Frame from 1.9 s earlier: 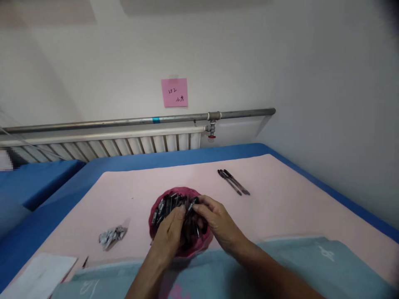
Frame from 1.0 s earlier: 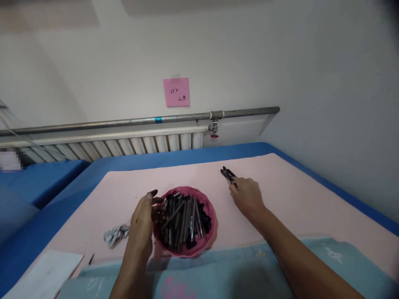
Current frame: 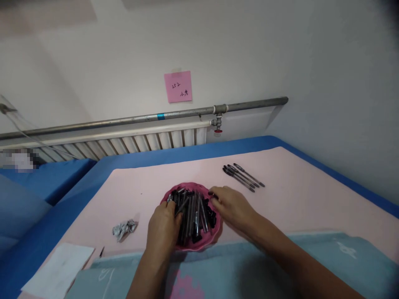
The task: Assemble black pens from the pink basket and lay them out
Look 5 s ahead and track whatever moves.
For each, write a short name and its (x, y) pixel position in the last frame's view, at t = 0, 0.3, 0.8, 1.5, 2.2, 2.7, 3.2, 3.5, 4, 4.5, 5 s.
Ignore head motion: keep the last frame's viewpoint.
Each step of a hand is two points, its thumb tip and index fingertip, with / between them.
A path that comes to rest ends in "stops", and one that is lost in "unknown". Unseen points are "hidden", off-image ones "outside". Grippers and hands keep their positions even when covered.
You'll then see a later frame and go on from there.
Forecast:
black pen with clear barrel: (182, 207) (180, 202) (181, 197) (196, 197) (187, 195) (169, 191) (169, 192) (169, 192) (170, 195) (173, 198) (170, 196)
left hand: (177, 211)/(178, 211) (176, 206)/(178, 205) (181, 203)/(182, 196) (192, 204)/(195, 207) (189, 201)/(188, 202) (172, 193)/(172, 192) (172, 194)/(172, 192) (172, 193)/(173, 193) (174, 195)/(173, 193) (176, 196)/(173, 193) (174, 195)/(170, 194)
right hand: (214, 196)/(210, 196) (207, 211)/(203, 211) (207, 204)/(200, 198) (216, 177)/(220, 177) (206, 189)/(202, 191) (213, 215)/(210, 216) (213, 215)/(211, 213) (212, 213)/(210, 214) (209, 207)/(206, 210) (202, 198)/(201, 195) (198, 201)/(199, 199)

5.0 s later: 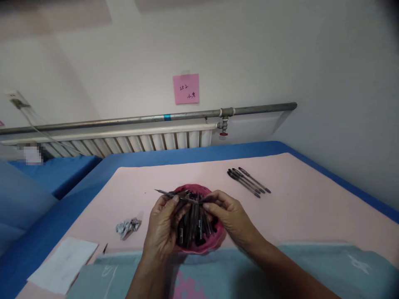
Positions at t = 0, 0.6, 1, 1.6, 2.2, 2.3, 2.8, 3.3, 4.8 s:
black pen with clear barrel: (178, 197) (181, 199) (182, 200) (186, 202) (210, 191) (209, 192) (208, 193) (208, 193) (205, 195)
left hand: (180, 196)/(176, 195) (182, 197)/(179, 195) (183, 197)/(179, 195) (190, 202)/(187, 199) (164, 201)/(166, 199) (167, 207)/(171, 203) (174, 214)/(177, 211) (164, 207)/(168, 204) (174, 193)/(174, 194)
right hand: (205, 204)/(205, 201) (203, 208)/(202, 207) (203, 210)/(201, 213) (199, 218)/(199, 216) (211, 200)/(210, 202) (210, 200)/(209, 202) (210, 201)/(209, 202) (210, 201)/(208, 202) (208, 204)/(206, 204)

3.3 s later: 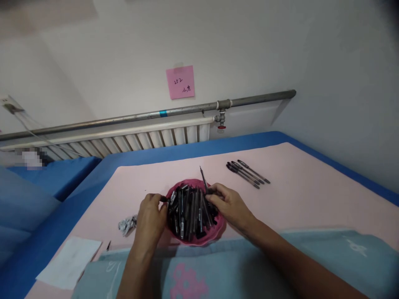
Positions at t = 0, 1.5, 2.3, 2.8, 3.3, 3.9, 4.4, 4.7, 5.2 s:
black pen with clear barrel: (206, 187) (204, 189) (203, 191) (192, 195) (190, 198) (188, 203) (190, 203) (193, 203) (201, 192)
left hand: (164, 202)/(168, 200) (173, 188)/(174, 189) (171, 191)/(171, 191) (171, 190)/(167, 187) (172, 192)/(170, 189) (175, 190)/(172, 189) (180, 189)/(177, 192) (187, 192)/(185, 193) (168, 201)/(170, 200)
right hand: (209, 195)/(207, 196) (206, 198)/(204, 197) (206, 198)/(203, 197) (205, 203)/(198, 201) (204, 205)/(199, 204) (200, 211)/(194, 211) (199, 209)/(192, 211) (200, 208)/(193, 211) (207, 199)/(202, 198)

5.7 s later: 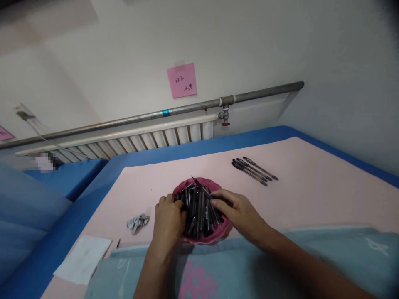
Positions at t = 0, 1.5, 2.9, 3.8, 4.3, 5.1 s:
black pen with clear barrel: (206, 193) (200, 208) stops
left hand: (182, 209)/(184, 208) (179, 194)/(178, 198) (175, 187)/(179, 196) (184, 189)/(183, 195) (185, 190)/(185, 193) (187, 191)/(185, 194)
right hand: (213, 199)/(207, 198) (211, 213)/(203, 213) (205, 215)/(200, 216) stops

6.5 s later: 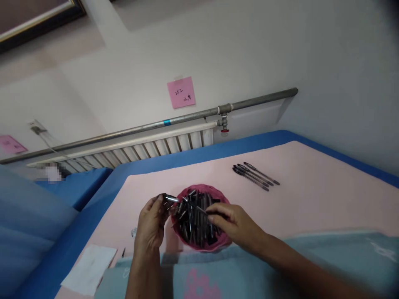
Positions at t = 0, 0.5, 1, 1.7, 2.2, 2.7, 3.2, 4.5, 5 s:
black pen with clear barrel: (201, 210) (201, 213) (233, 180) (244, 178) (248, 183) stops
clear pen barrel: hidden hidden hidden hidden hidden hidden (200, 203) (200, 201) (184, 207)
black pen cap: (171, 199) (185, 204) (221, 171) (235, 173) stops
thin black ink refill: hidden hidden hidden hidden hidden (181, 192) (171, 188) (197, 197) (182, 204)
left hand: (166, 196)/(165, 196) (179, 198)/(178, 199) (182, 198)/(181, 197) (176, 212)/(176, 213) (175, 217)/(176, 220) (177, 203)/(176, 211) (180, 202)/(177, 198) (205, 214)/(205, 209) (186, 200)/(186, 198)
right hand: (210, 215)/(204, 216) (210, 219)/(204, 220) (239, 186)/(235, 186) (245, 180)/(243, 181) (212, 213)/(212, 216) (209, 213)/(208, 214) (208, 211)/(199, 207) (210, 213)/(204, 207) (219, 204)/(212, 206)

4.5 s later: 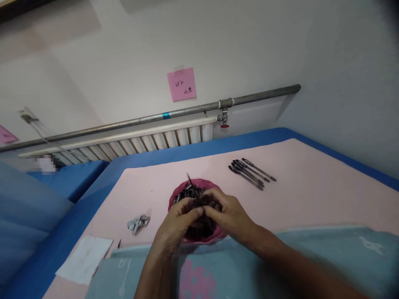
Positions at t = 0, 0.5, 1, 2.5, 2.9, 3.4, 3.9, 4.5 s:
clear pen barrel: (197, 194) (181, 200) (179, 197) hidden (196, 202) (199, 202) (206, 200) (210, 202)
thin black ink refill: (195, 190) (179, 197) (179, 195) hidden hidden hidden hidden hidden
left hand: (202, 207)/(202, 202) (183, 193)/(184, 192) (183, 195)/(185, 191) unknown
right hand: (207, 206)/(201, 201) (216, 198)/(209, 200) (213, 216)/(211, 222) (220, 196)/(218, 200) (212, 189)/(210, 189) (215, 191)/(208, 187) (214, 190)/(210, 183) (212, 186)/(214, 192)

